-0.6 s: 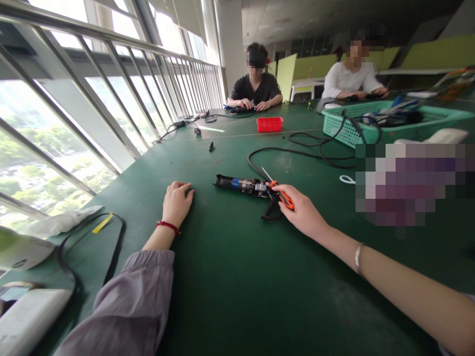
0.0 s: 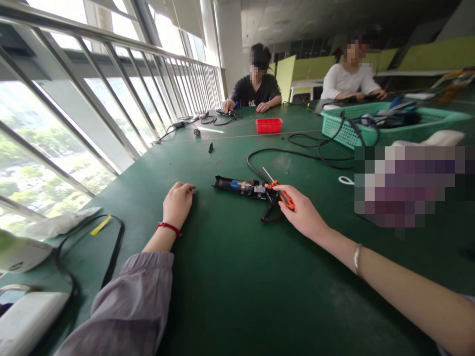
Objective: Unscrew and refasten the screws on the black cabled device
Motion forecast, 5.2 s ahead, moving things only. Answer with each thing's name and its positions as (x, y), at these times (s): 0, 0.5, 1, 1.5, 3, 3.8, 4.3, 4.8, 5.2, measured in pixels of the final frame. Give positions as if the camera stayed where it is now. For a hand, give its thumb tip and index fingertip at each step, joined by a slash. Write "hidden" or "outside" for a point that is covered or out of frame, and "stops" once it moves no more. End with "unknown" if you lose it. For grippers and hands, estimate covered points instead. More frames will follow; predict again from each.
orange and black screwdriver: (281, 193) (280, 194) (273, 200) stops
left hand: (191, 192)/(196, 189) (201, 187)/(205, 185) (242, 192)/(243, 187) (241, 192)/(243, 191) (253, 198)/(256, 199) (251, 198)/(253, 200) (251, 198)/(250, 198) (253, 199)/(256, 200) (253, 198)/(254, 202)
right hand: (282, 203)/(274, 191) (281, 203)/(273, 191) (276, 212)/(265, 199) stops

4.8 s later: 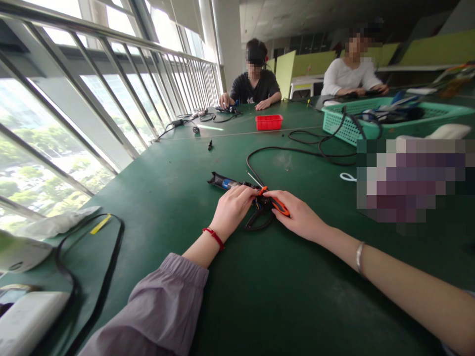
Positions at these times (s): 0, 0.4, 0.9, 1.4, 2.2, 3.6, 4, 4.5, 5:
black cabled device: (239, 190) (239, 189) (239, 190) (239, 190) (238, 189) (226, 196) stops
orange and black screwdriver: (272, 200) (271, 199) (272, 200) (271, 200) (281, 210) (280, 217) (283, 217) (280, 216) (278, 215)
left hand: (254, 197)/(257, 198) (254, 196)/(254, 200) (253, 197)/(257, 196) (252, 198)/(258, 193) (251, 198)/(248, 185) (248, 196)/(239, 187) stops
right hand: (276, 211)/(263, 197) (276, 211)/(263, 197) (276, 211)/(263, 197) (276, 211)/(263, 197) (283, 221)/(281, 209) (280, 224)/(280, 219) (284, 223)/(283, 220) (285, 222)/(282, 217) (283, 226)/(285, 214)

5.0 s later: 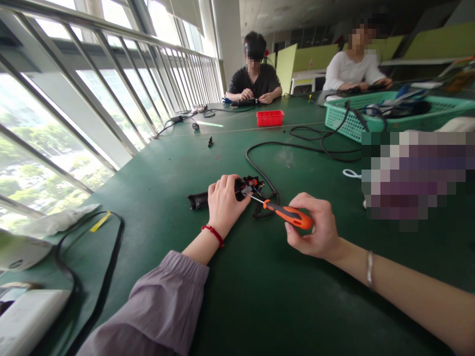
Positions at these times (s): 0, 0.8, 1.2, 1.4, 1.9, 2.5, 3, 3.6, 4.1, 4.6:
right hand: (287, 223)/(289, 211) (287, 219)/(292, 203) (285, 216)/(288, 203) (285, 216)/(288, 205) (284, 216)/(289, 202) (285, 214)/(290, 196) (285, 214)/(291, 197) (282, 218)/(285, 202) (285, 216)/(290, 197) (289, 215)/(287, 200)

